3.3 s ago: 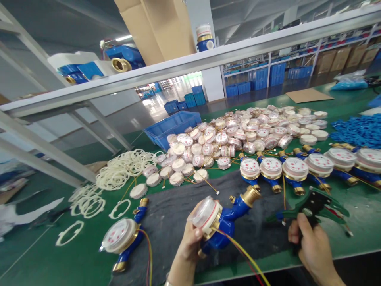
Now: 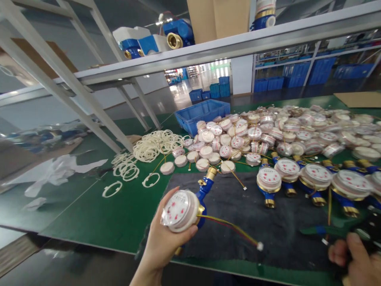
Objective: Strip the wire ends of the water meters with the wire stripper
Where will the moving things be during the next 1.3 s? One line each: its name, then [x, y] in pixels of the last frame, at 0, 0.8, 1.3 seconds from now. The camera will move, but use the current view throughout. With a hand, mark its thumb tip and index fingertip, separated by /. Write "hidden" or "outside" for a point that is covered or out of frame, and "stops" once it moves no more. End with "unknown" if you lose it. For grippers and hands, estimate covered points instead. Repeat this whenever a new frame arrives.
blue water meter with white dial: [183, 211] [250, 210] [253, 210]
green and black wire stripper: [360, 233] outside outside
left hand: [197, 226]/[177, 190] [253, 224]/[233, 197] [254, 223]/[235, 196]
right hand: [348, 234]/[346, 253] [360, 231]/[346, 245] [361, 231]/[347, 245]

